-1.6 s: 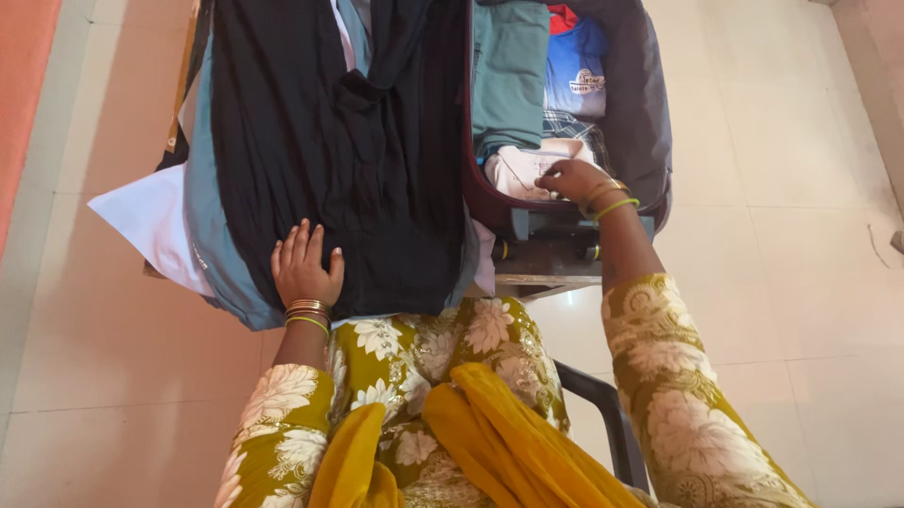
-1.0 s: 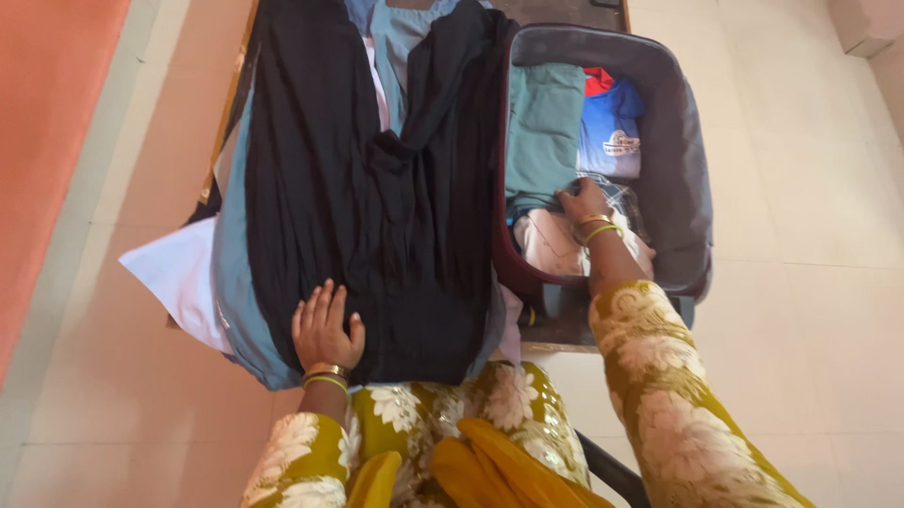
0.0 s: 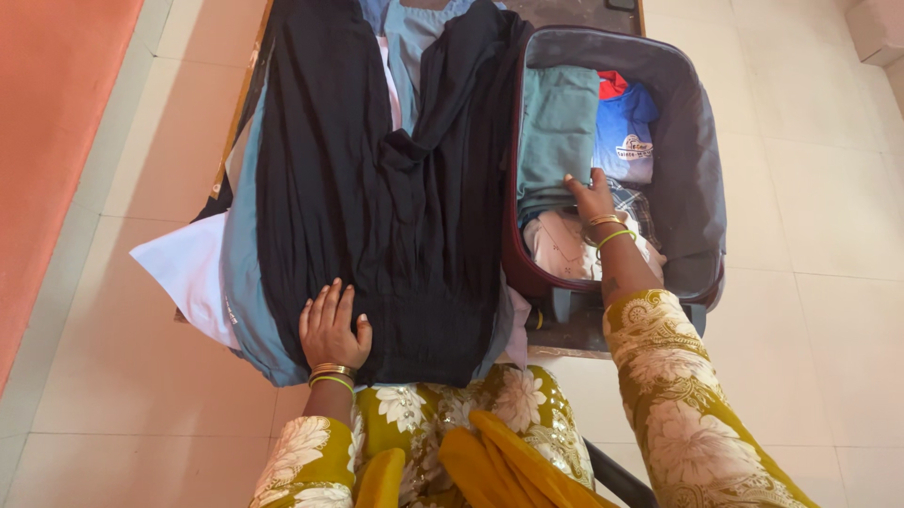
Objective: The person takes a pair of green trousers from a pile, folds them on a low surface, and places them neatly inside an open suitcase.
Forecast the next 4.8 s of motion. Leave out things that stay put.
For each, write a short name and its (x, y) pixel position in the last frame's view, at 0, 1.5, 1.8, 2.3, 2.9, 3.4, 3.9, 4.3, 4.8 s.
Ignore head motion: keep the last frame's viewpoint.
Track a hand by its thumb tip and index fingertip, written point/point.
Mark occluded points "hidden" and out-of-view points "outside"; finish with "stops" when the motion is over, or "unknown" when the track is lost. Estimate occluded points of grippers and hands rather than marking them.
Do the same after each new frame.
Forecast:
green trousers with black lettering: (558, 135) (584, 142) (591, 140) (583, 148) (668, 181) (629, 279) (473, 337) (429, 395) (416, 349)
left hand: (360, 316)/(350, 287) (362, 319)/(352, 290) (362, 318)/(351, 290) (364, 321)/(353, 292) (362, 320)/(350, 289) (383, 319)/(356, 269) (385, 406)/(300, 358) (333, 463)/(342, 436) (299, 401)/(355, 313)
right hand: (568, 180)/(576, 177) (600, 167)/(612, 169) (619, 159)/(628, 149) (609, 173)/(608, 176) (713, 178)/(699, 179) (703, 329)/(688, 300) (527, 381)/(511, 368) (511, 401)/(521, 365) (548, 388)/(534, 338)

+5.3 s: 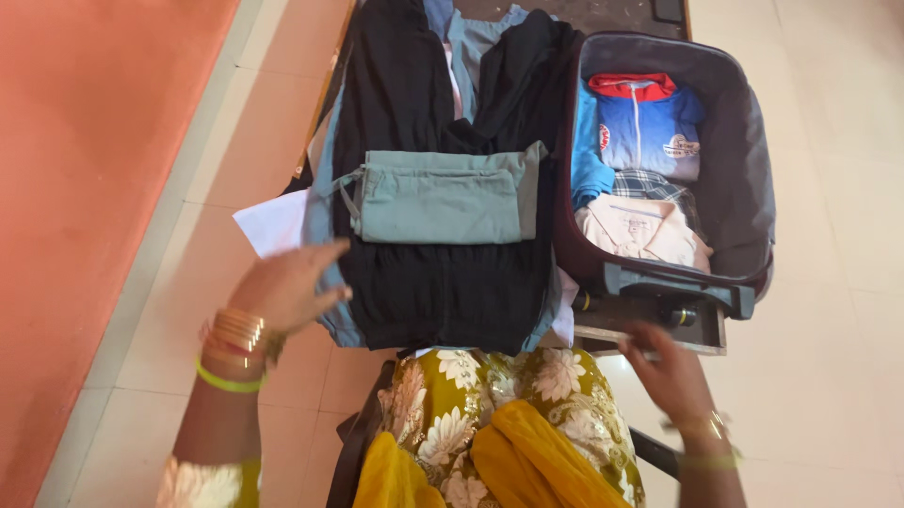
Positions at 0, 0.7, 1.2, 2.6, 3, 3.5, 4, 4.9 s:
green trousers with black lettering: (445, 198) (445, 198) (439, 204) (451, 229) (445, 228) (449, 227) (445, 226) (444, 241)
left hand: (347, 293)/(344, 242) (426, 402)/(423, 375) (443, 243)/(440, 229) (445, 298)/(446, 295) (431, 319)/(431, 299) (405, 294)/(395, 281) (392, 307)/(384, 293) (436, 321)/(440, 319)
right hand: (624, 346)/(630, 328) (631, 443)/(629, 419) (625, 442)/(622, 418) (625, 432)/(625, 408) stops

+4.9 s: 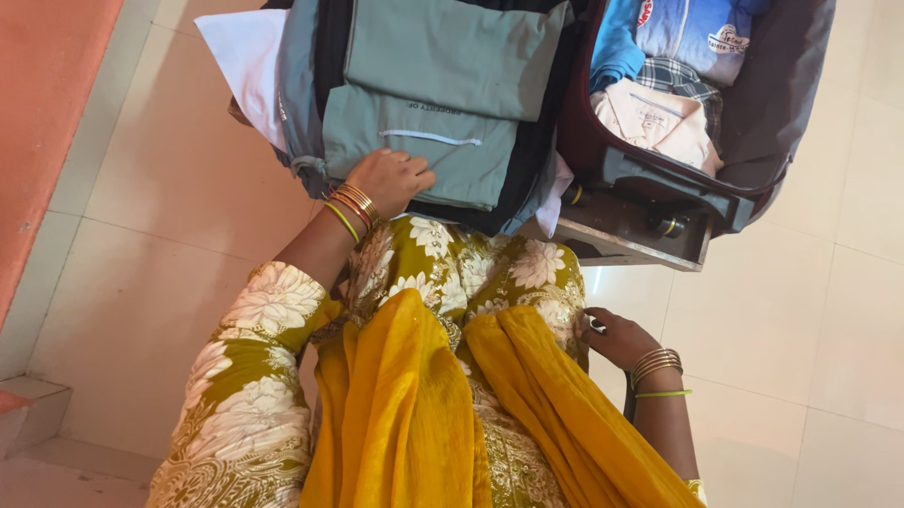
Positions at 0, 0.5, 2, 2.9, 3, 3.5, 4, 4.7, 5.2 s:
left hand: (413, 185)/(418, 185) (429, 197)/(445, 182) (480, 190)/(480, 188) (487, 213)/(488, 209) (485, 208)/(488, 203) (475, 170)/(474, 119) (468, 183)/(468, 137) (467, 189)/(469, 140) (461, 203)/(465, 153)
right hand: (579, 332)/(586, 315) (580, 332)/(588, 313) (579, 326)/(586, 308) (581, 323)/(588, 305) (581, 323)/(588, 306) (582, 326)/(588, 307) (581, 326)/(589, 309) (566, 318)/(566, 292) (509, 162)/(508, 155)

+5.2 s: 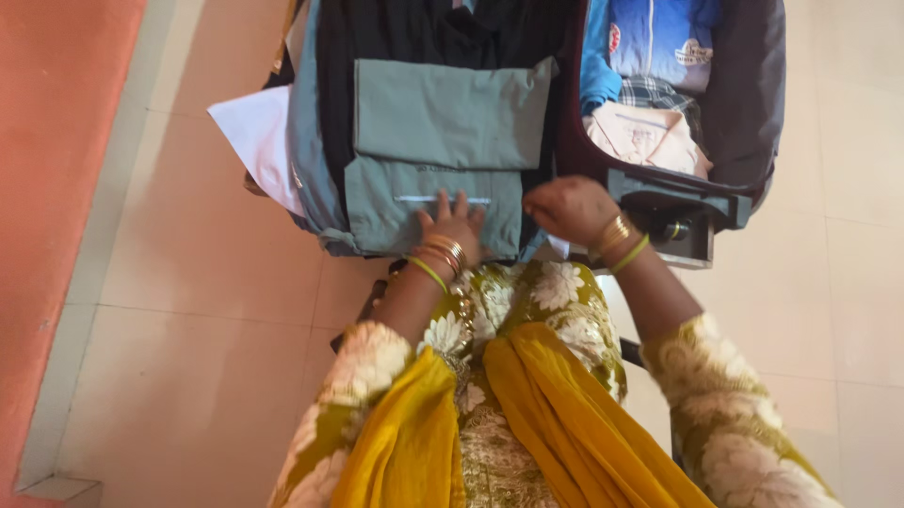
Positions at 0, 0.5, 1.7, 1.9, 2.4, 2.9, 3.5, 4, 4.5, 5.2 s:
green trousers with black lettering: (444, 148) (440, 145) (437, 139) (441, 102) (438, 116) (436, 113) (434, 114) (428, 127) (431, 161) (420, 178)
left hand: (486, 253)/(481, 205) (479, 296)/(476, 278) (473, 298)/(468, 284) (473, 288)/(466, 284) (473, 293)/(470, 277) (470, 302)/(468, 282) (472, 306)/(472, 272) (469, 303)/(468, 282) (459, 315)/(468, 291) (449, 349)/(459, 330)
right hand: (532, 214)/(528, 207) (522, 170)/(513, 128) (514, 4)/outside outside (500, 72)/(494, 42) outside outside (498, 80)/(487, 59) (449, 262)/(433, 235) (456, 297)/(460, 300)

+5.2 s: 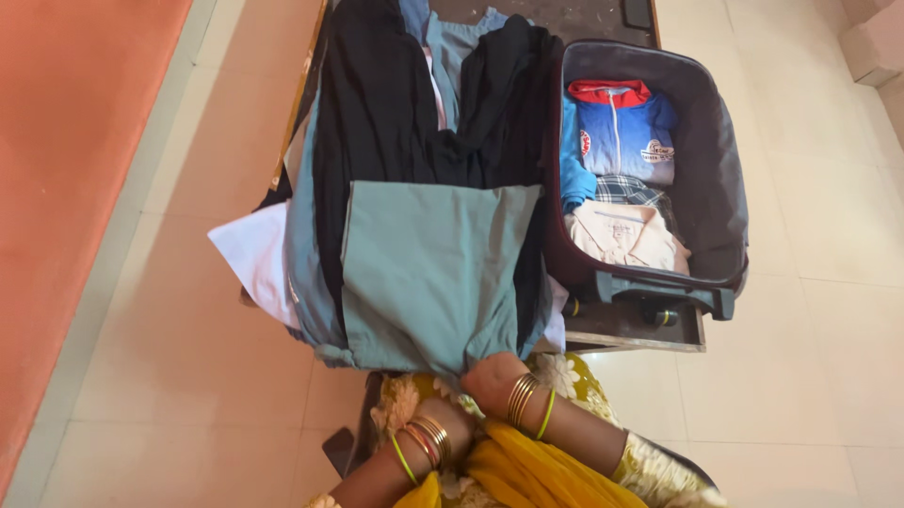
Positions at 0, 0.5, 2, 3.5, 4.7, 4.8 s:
green trousers with black lettering: (432, 271) (440, 251) (466, 217) (464, 200) (477, 195) (480, 199)
left hand: (471, 444)/(479, 422) (464, 433)/(468, 413) (405, 294)/(373, 281) (408, 308)/(380, 295) (441, 310)/(430, 291) (440, 308)/(434, 285)
right hand: (477, 390)/(480, 392) (516, 126)/(527, 129) (511, 446)/(504, 432) (513, 425)/(507, 420) (518, 393)/(515, 384) (506, 379)/(511, 356)

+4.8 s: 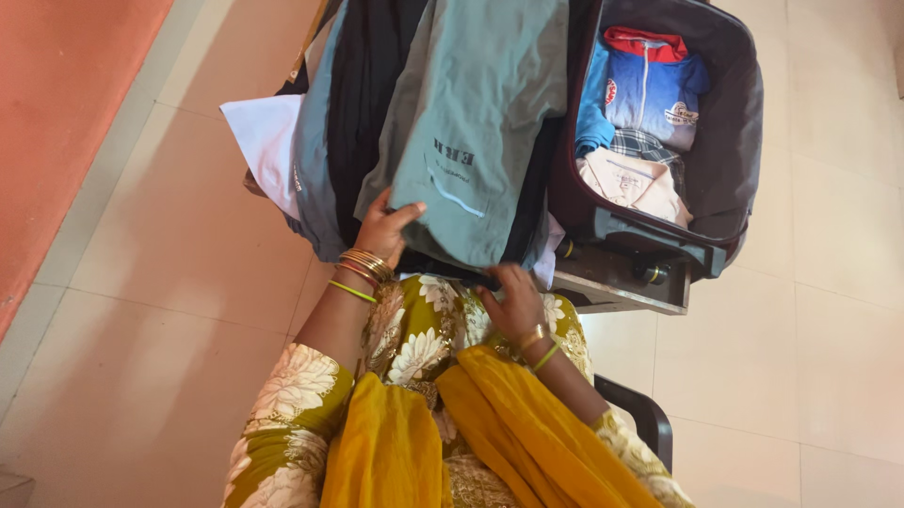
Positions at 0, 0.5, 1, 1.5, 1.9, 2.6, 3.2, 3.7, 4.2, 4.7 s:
green trousers with black lettering: (480, 99) (478, 91) (472, 81) (466, 89) (474, 87) (465, 96) (461, 94) (515, 105) (523, 121) (499, 117)
left hand: (423, 206)/(420, 184) (404, 196)/(406, 173) (458, 240)/(439, 187) (413, 204)/(408, 189) (378, 189)/(359, 163) (424, 229)/(420, 196) (448, 230)/(473, 201) (447, 252)/(449, 215) (445, 273)/(450, 252) (384, 186)/(346, 150)
right hand: (478, 290)/(486, 270) (492, 236)/(490, 215) (461, 187)/(454, 187) (485, 192)/(479, 193) (587, 140)/(573, 132) (507, 242)/(536, 204) (524, 199)/(511, 172) (673, 176)/(680, 166) (678, 185)/(689, 187) (641, 195)/(656, 194)

